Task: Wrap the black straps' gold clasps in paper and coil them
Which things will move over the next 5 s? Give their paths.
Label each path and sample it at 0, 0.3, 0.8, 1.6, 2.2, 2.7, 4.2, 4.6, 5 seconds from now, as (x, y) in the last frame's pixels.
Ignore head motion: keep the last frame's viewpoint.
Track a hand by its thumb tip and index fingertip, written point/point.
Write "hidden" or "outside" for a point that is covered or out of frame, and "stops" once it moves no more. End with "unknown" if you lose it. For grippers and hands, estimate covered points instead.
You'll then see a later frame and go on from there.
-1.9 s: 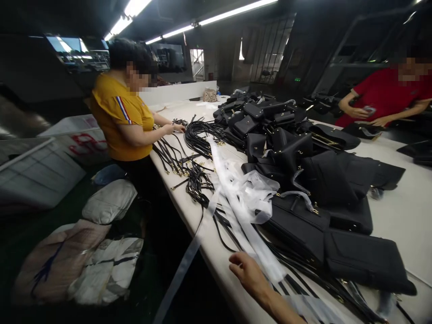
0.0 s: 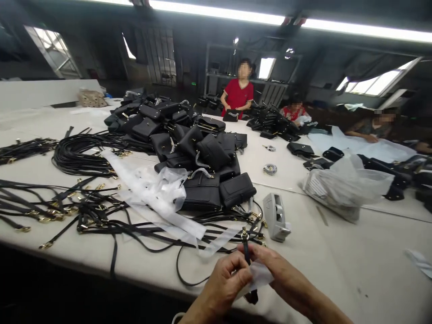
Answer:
black strap with gold clasps: (248, 261) (255, 271) (206, 309) (197, 288) (186, 291) (177, 312) (197, 291) (201, 295) (200, 290)
long translucent white sleeve: (259, 275) (217, 268) (172, 308) (155, 314) (159, 305) (154, 313) (166, 312) (193, 295) (192, 300)
left hand: (254, 270)/(246, 281) (217, 264)/(216, 276) (171, 282)/(175, 300) (151, 294)/(162, 286) (155, 278)/(158, 299) (156, 287)/(163, 310) (172, 313)/(183, 310) (196, 308)/(199, 294) (191, 288)/(185, 309)
right hand: (253, 245)/(240, 250) (256, 236)/(249, 248) (202, 302)/outside (193, 278)/(199, 307) (183, 288)/(188, 315) (164, 307)/outside (211, 283)/(212, 287) (207, 305)/(195, 300) (206, 290)/(208, 293)

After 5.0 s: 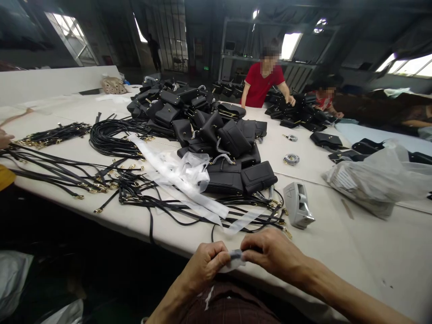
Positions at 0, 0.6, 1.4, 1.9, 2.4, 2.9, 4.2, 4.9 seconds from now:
black strap with gold clasps: (238, 256) (245, 258) (249, 262) (251, 273) (261, 271) (276, 265) (328, 295) hidden
long translucent white sleeve: (232, 262) (233, 263) (232, 266) (241, 276) (241, 266) (246, 272) outside hidden
left hand: (231, 253)/(224, 269) (236, 262)/(238, 260) (233, 262)/(235, 266) (245, 283)/(249, 274) (244, 272)/(244, 270) (250, 250)/(246, 261) outside/(226, 309) unknown
right hand: (243, 256)/(244, 259) (254, 260)/(255, 266) (264, 271)/(267, 283) (259, 277)/(270, 283) (278, 277)/(283, 286) (305, 269)/(317, 280) unknown

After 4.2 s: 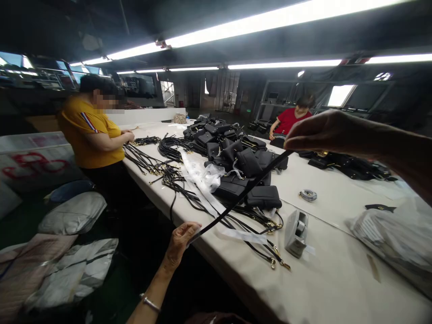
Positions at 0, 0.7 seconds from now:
black strap with gold clasps: (236, 200) (254, 218)
long translucent white sleeve: (192, 239) (250, 240)
left hand: (198, 226)/(200, 228) (261, 183)/(261, 187)
right hand: (288, 144)/(288, 145) (256, 181)/(246, 179)

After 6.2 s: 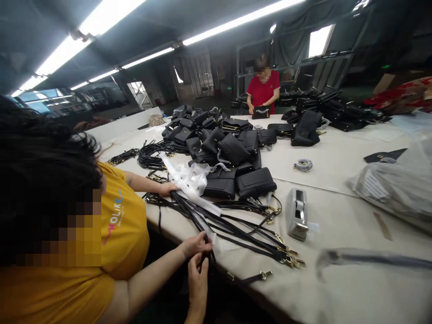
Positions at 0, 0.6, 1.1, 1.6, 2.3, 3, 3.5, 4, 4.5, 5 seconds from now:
black strap with gold clasps: hidden hidden (414, 292) (355, 238) (286, 218) (292, 234) (300, 237) (305, 248) (310, 261) (320, 283)
long translucent white sleeve: hidden hidden (405, 285) (355, 238) (286, 218) (292, 234) (300, 237) (305, 248) (310, 261) (320, 283)
left hand: (219, 251)/(218, 247) (256, 209)/(260, 211) (333, 266)/(335, 243) (325, 251)/(333, 265) (270, 220)/(269, 221) (272, 215)/(268, 225) (286, 233)/(286, 240) (296, 241)/(309, 242) (301, 255)/(312, 253) (304, 274)/(309, 281)

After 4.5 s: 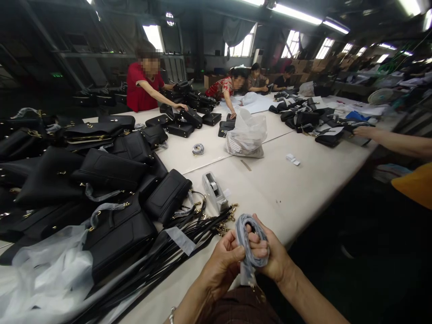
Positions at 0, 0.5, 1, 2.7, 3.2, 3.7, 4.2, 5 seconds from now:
black strap with gold clasps: (252, 241) (261, 247) (249, 217) (248, 209) (249, 198) (246, 214) (252, 221) (255, 227)
long translucent white sleeve: (252, 241) (261, 247) (249, 217) (248, 209) (249, 198) (246, 214) (252, 221) (255, 227)
small paper band: (246, 165) (246, 165) (246, 165) (247, 170) (257, 200) (250, 220) (241, 225) (246, 231)
left hand: (249, 249)/(249, 232) (257, 261)/(257, 253) (248, 229)/(249, 229) (248, 216)/(250, 215) (246, 202)/(243, 201) (245, 224)/(241, 223) (253, 235)/(243, 229) (241, 235)/(246, 237)
right hand: (251, 215)/(249, 229) (260, 224)/(254, 244) (261, 214)/(260, 214) (246, 171)/(247, 173) (259, 202)/(259, 205) (253, 220)/(246, 224) (249, 231)/(246, 232) (249, 234)/(245, 233)

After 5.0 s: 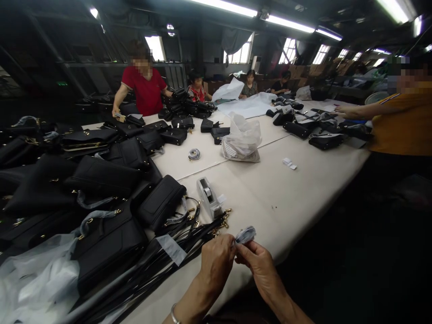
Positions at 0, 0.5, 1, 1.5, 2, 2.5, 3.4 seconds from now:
black strap with gold clasps: (244, 237) (237, 231) (209, 233) (194, 230) (193, 230) (192, 226) (202, 232)
long translucent white sleeve: (244, 237) (237, 231) (209, 233) (194, 230) (193, 230) (192, 226) (202, 232)
small paper band: (236, 241) (213, 233) (193, 226) (163, 224) (156, 226) (152, 234) hidden
small piece of clear tape: hidden hidden hidden (220, 201) (229, 221) (190, 230) hidden
left hand: (231, 244)/(236, 247) (226, 252)/(230, 232) (206, 238)/(204, 242) (185, 234)/(186, 234) (186, 231)/(186, 233) (190, 231)/(187, 234) unknown
right hand: (238, 244)/(234, 243) (232, 237)/(227, 236) (212, 232)/(212, 237) (217, 204)/(218, 207) (223, 216)/(227, 223) (192, 230)/(199, 233) (207, 226)/(205, 228)

